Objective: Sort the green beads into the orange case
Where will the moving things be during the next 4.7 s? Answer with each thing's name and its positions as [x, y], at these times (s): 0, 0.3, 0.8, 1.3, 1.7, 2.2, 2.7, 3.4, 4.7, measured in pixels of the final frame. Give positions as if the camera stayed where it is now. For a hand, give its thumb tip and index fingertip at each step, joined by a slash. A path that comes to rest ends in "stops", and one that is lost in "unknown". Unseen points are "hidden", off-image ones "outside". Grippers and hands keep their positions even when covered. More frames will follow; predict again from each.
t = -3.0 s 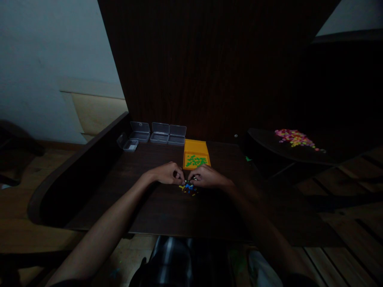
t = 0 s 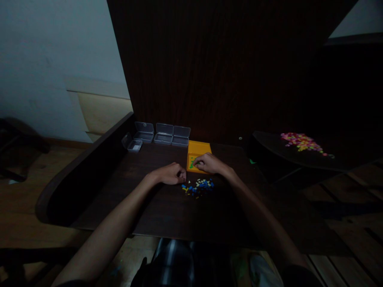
left hand: [183, 181]/[184, 183] [183, 181]/[184, 183] [183, 181]/[183, 182] [185, 184]/[185, 182] [190, 188]/[188, 185] [186, 185]/[187, 184] [182, 184]/[186, 184] [191, 199]/[185, 189] [182, 195]/[178, 189]
right hand: [197, 166]/[193, 166] [198, 167]/[193, 167] [204, 171]/[200, 172] [208, 183]/[202, 182] [205, 185]/[198, 183] [209, 181]/[203, 179] [210, 181]/[204, 179] [210, 186]/[207, 184] [211, 193]/[210, 187]

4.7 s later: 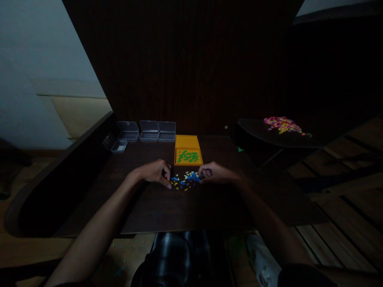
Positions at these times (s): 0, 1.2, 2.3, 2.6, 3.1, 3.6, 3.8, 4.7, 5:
left hand: [171, 190]/[168, 185] [181, 184]/[183, 183] [176, 183]/[186, 184] [177, 182]/[182, 184] [178, 179]/[183, 178] [177, 165]/[177, 154] [178, 165]/[177, 154] [180, 160]/[181, 154] [174, 153]/[175, 145]
right hand: [200, 184]/[200, 179] [198, 171]/[197, 172] [193, 185]/[188, 184] [197, 177]/[190, 175] [200, 176]/[194, 173] [200, 174]/[197, 174] [201, 170]/[199, 171] [202, 161]/[200, 161] [202, 160]/[201, 159]

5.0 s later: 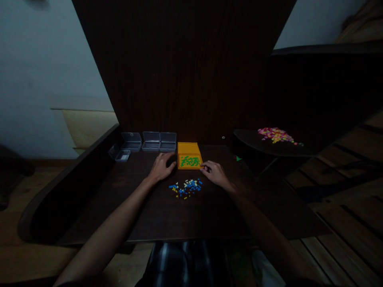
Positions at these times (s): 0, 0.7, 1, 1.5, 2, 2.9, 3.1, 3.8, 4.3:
clear hinged plastic box: [168, 143] [167, 148] [167, 156] stops
left hand: [175, 162]/[176, 154] [166, 160]/[169, 152] [165, 165]/[167, 159] [166, 165]/[162, 157] [164, 165]/[161, 156] [165, 166]/[162, 154] [165, 166]/[162, 155] stops
right hand: [201, 169]/[200, 168] [201, 170]/[199, 165] [200, 169]/[198, 166] [193, 188]/[192, 190] [191, 197]/[191, 196] stops

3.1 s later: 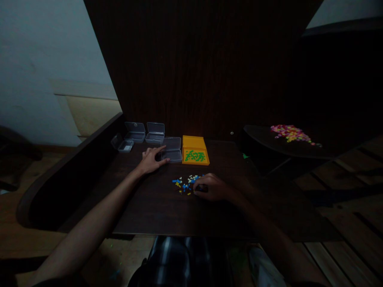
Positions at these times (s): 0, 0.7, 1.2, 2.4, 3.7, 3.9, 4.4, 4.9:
clear hinged plastic box: [172, 150] [172, 150] [172, 149] [176, 145] [179, 146] stops
left hand: [168, 160]/[166, 147] [169, 163]/[166, 148] [169, 162]/[165, 146] [173, 164]/[166, 137] [176, 166]/[169, 138] stops

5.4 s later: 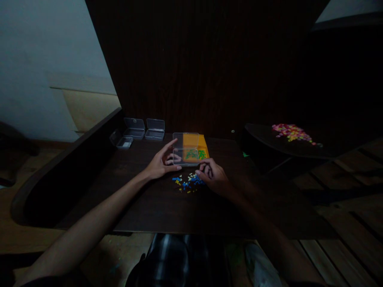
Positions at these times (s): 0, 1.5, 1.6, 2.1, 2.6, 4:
left hand: [180, 170]/[177, 139] [180, 167]/[177, 142] [180, 167]/[177, 142] [180, 167]/[177, 142] [180, 167]/[177, 143] [183, 172]/[184, 147]
right hand: [197, 172]/[199, 165] [196, 196]/[196, 194] [196, 195]/[195, 194] [198, 194]/[196, 193] [199, 192]/[196, 193] [191, 161]/[190, 162]

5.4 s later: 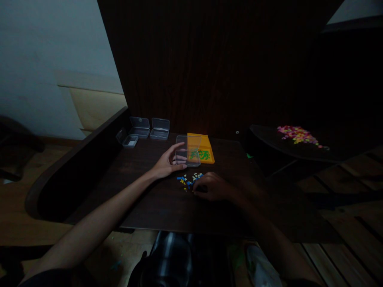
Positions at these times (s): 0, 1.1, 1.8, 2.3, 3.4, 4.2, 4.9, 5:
right hand: [197, 195]/[195, 193] [197, 162]/[196, 164] [190, 191]/[187, 189] [191, 191]/[188, 190] [188, 190]/[186, 190] [191, 160]/[187, 158] [188, 185]/[185, 183] [189, 186]/[185, 184]

